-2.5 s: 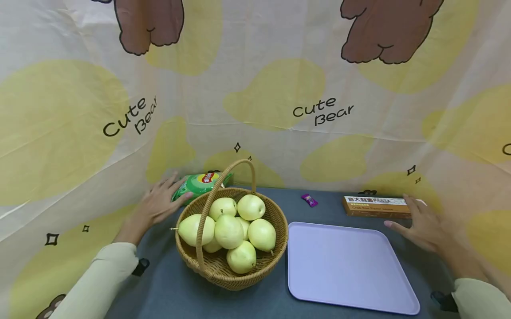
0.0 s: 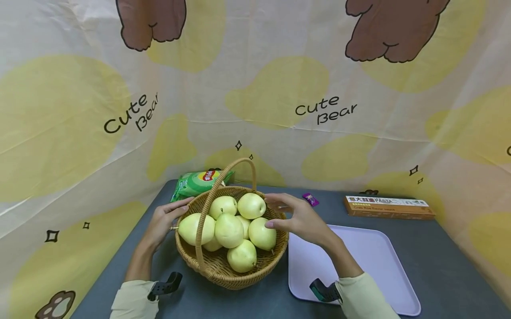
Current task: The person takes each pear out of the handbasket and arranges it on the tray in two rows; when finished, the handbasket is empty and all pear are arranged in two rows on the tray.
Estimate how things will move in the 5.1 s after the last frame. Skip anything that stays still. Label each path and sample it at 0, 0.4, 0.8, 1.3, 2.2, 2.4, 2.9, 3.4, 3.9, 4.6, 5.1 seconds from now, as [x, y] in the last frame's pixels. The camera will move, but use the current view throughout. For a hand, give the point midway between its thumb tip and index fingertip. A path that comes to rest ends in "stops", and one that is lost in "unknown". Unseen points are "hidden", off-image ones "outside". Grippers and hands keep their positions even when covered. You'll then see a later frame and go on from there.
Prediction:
pale yellow-green pear: [229, 230] [229, 230] [229, 230] [229, 230] [229, 230] [229, 230] [229, 230] [229, 230] [229, 231] [230, 231] [239, 227]
right hand: [262, 211] [254, 208] [247, 206] [240, 207] [229, 212] [227, 215] [227, 219] [225, 218] [223, 223] [223, 225] [233, 220]

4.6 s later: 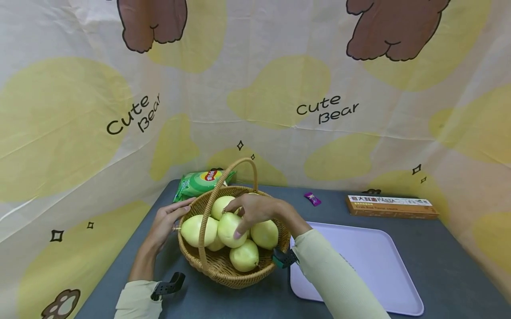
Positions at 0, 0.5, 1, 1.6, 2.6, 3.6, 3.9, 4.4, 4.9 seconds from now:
pale yellow-green pear: [232, 230] [241, 227] [254, 222] [275, 220] [307, 220] [311, 227] [309, 229] [307, 230] [302, 226]
right hand: [225, 225] [234, 220] [249, 214] [272, 214] [309, 214] [311, 220] [308, 221] [306, 223] [304, 224]

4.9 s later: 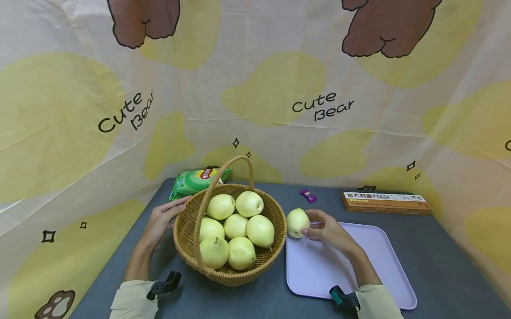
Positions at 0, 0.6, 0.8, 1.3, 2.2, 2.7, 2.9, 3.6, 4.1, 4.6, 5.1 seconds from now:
right hand: [300, 222] [298, 222] [299, 222] [298, 224] [305, 215] [298, 212] [295, 212] [278, 208] [262, 208] [249, 208] [240, 202]

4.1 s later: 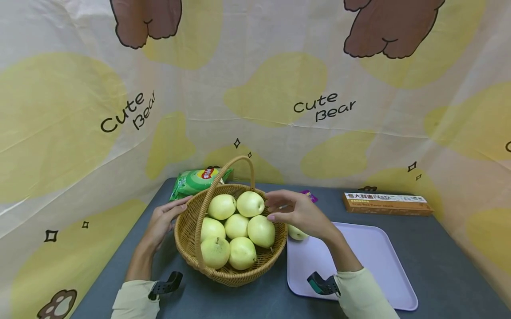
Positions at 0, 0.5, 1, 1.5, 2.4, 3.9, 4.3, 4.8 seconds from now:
right hand: [263, 208] [251, 208] [241, 202] [230, 201] [217, 207] [209, 244] [209, 247] [209, 250]

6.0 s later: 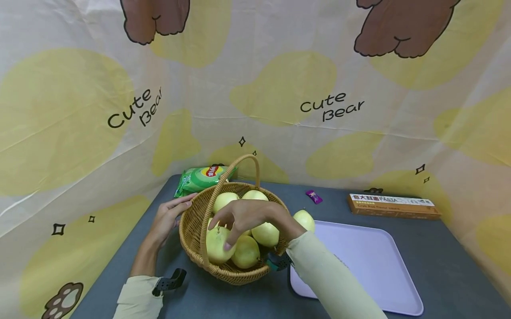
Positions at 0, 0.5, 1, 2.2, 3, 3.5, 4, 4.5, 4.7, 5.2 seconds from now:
pale yellow-green pear: [220, 245] [232, 237] [247, 230] [287, 218] [318, 223] [326, 227] [330, 230] stops
right hand: [213, 241] [225, 230] [241, 220] [285, 208] [317, 216] [326, 218] [331, 221] [329, 225] [328, 226] [329, 221]

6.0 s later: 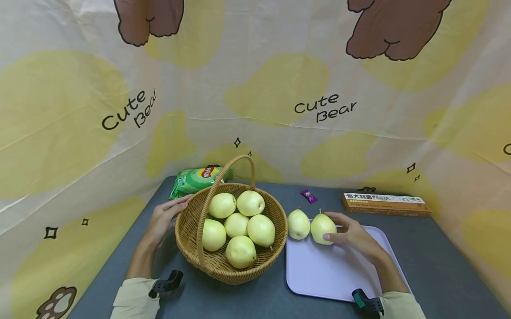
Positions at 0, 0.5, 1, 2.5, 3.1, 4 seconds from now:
right hand: [320, 224] [321, 224] [322, 224] [331, 213] [318, 208] [285, 193]

